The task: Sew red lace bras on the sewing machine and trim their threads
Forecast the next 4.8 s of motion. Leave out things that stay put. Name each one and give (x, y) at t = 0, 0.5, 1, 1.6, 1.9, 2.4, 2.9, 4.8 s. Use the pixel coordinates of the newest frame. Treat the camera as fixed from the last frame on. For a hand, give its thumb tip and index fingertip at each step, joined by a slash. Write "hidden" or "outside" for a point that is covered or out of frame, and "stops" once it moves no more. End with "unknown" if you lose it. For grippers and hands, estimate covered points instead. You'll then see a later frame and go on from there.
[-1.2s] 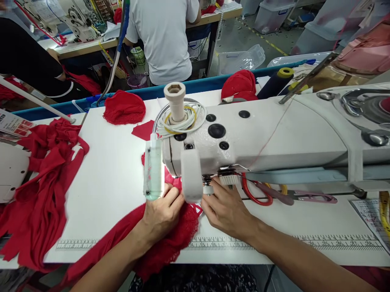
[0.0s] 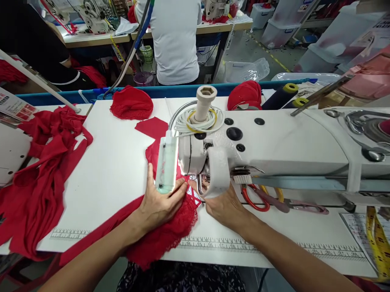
red lace bra: (169, 229) (165, 223) (161, 221) (161, 224) (160, 224) (160, 224) (160, 224) (162, 216)
left hand: (182, 195)/(192, 187) (177, 187)/(189, 178) (176, 175)/(180, 173) (178, 182)/(184, 179) (179, 180)/(184, 178) (178, 180)/(183, 179) (178, 181)/(186, 178) (173, 178)/(184, 180)
right hand: (209, 193)/(193, 190) (209, 190)/(202, 193) (209, 193)/(188, 182) (210, 192)/(189, 183) (200, 197)/(188, 190) (200, 193)/(189, 191) (203, 194)/(191, 188) (206, 189)/(191, 182)

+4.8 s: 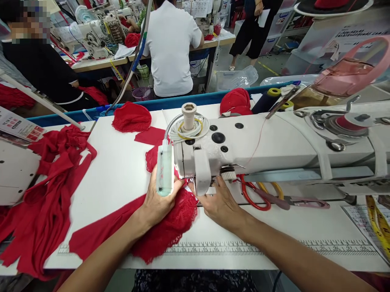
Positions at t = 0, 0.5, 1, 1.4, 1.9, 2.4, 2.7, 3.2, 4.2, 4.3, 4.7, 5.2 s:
red lace bra: (166, 223) (167, 224) (167, 225) (168, 229) (166, 235) (164, 237) (164, 236) (164, 236) (166, 231) (166, 231) (166, 229) (146, 206)
thin pointed metal tool: (271, 197) (271, 197) (271, 197) (271, 197) (266, 193) (261, 188) (200, 189) (200, 191) (209, 195) (211, 196) (204, 206) (195, 208)
left hand: (174, 185)/(184, 185) (174, 187)/(185, 183) (176, 189)/(186, 182) (184, 191)/(188, 182) (184, 192)/(188, 182) (184, 194)/(188, 184) (183, 193)/(188, 185) (183, 193)/(188, 184) (182, 194)/(190, 183) (182, 193)/(190, 182) (181, 192)/(190, 181) (175, 187)/(185, 180)
right hand: (207, 192)/(191, 187) (205, 193)/(199, 198) (208, 195)/(205, 202) (209, 194)/(208, 202) (248, 191)/(239, 182) (270, 206)/(247, 184) (210, 197)/(200, 192) (212, 198)/(201, 192) (222, 200)/(209, 192) (224, 200)/(210, 192) (209, 197)/(201, 195) (204, 201)/(189, 194)

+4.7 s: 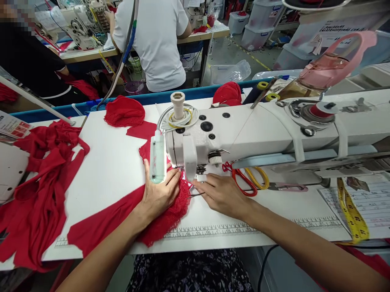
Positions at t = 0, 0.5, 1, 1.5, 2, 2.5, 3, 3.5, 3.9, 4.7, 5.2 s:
red lace bra: (161, 217) (142, 197) (138, 186) (139, 184) stops
thin pointed metal tool: (197, 195) (189, 198) (190, 207) (191, 207) (193, 205) (191, 204) (191, 207) (195, 204) (193, 202) (194, 210) (192, 208)
left hand: (176, 183)/(184, 172) (170, 178)/(179, 171) (178, 187)/(183, 184) (178, 186)/(184, 183) (178, 186)/(182, 185) (177, 188)/(182, 189) (178, 188)/(183, 189) (178, 190)/(185, 187) (179, 192)/(185, 188) (181, 188)/(181, 188) (180, 187)/(183, 186)
right hand: (202, 186)/(195, 185) (197, 190)/(183, 184) (199, 194)/(185, 189) (200, 193)/(185, 188) (204, 193)/(188, 188) (202, 192)/(188, 190) (202, 193)/(186, 190) (205, 192)/(188, 187) (203, 192)/(184, 186) (201, 195)/(187, 190) (199, 193)/(189, 191)

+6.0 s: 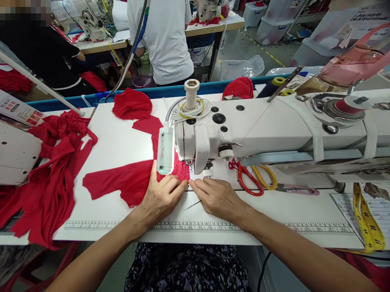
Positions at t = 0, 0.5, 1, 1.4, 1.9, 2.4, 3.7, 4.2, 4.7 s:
red lace bra: (143, 174) (144, 175) (144, 175) (145, 174) (145, 174) (142, 173) (143, 164) hidden hidden
thin pointed metal tool: (194, 204) (197, 205) (195, 204) (195, 204) (200, 199) (195, 202) (195, 190) (203, 190) (207, 182)
left hand: (180, 187)/(188, 182) (186, 182)/(186, 181) (186, 181)/(186, 180) (185, 181)/(188, 181) (184, 185)/(190, 182) (177, 186)/(187, 182) (174, 174)/(185, 170) unknown
right hand: (201, 188)/(191, 185) (203, 190)/(191, 183) (199, 190)/(191, 185) (201, 190)/(191, 186) (203, 187)/(191, 180) (200, 187)/(191, 183) (205, 179)/(191, 174) (208, 175)/(208, 182) (215, 171)/(208, 176)

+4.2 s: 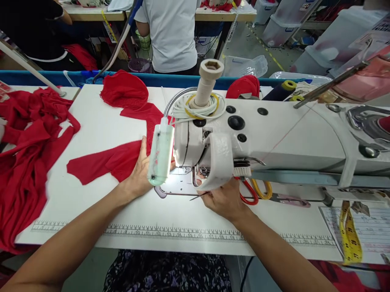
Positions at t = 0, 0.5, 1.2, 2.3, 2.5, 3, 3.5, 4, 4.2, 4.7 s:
red lace bra: hidden hidden (126, 168) (166, 230) (175, 217) (179, 220) (178, 216) (172, 218) (174, 219) (174, 215)
thin pointed metal tool: (197, 196) (202, 188) (192, 202) (191, 232) (191, 238) (185, 202) (184, 186) hidden hidden hidden
right hand: (204, 180)/(204, 187) (212, 177)/(204, 181) (192, 186)/(190, 187) (225, 218)/(225, 201) (196, 219)/(190, 204) (188, 201)/(184, 198) (183, 186)/(182, 189) (179, 224)/(182, 201) (178, 224)/(181, 200) (180, 226)/(182, 194)

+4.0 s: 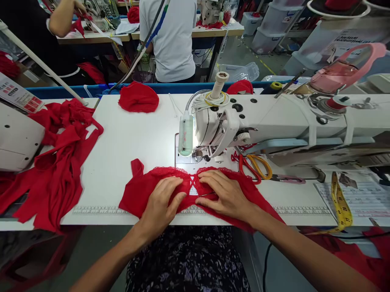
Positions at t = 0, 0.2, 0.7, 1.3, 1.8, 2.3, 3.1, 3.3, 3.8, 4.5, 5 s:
thin pointed metal tool: hidden hidden hidden hidden hidden (208, 225) (211, 213) (215, 217) (227, 230) (219, 223) hidden
left hand: (184, 194)/(188, 180) (191, 196)/(190, 175) (192, 199)/(187, 171) unknown
right hand: (198, 200)/(199, 182) (198, 201)/(198, 181) (199, 202)/(198, 176) (201, 206)/(198, 177) (201, 206)/(199, 178) (203, 209)/(196, 199) (209, 207)/(201, 193) (210, 205)/(203, 190) (234, 219)/(219, 196) (221, 205)/(209, 197) (194, 196)/(192, 196)

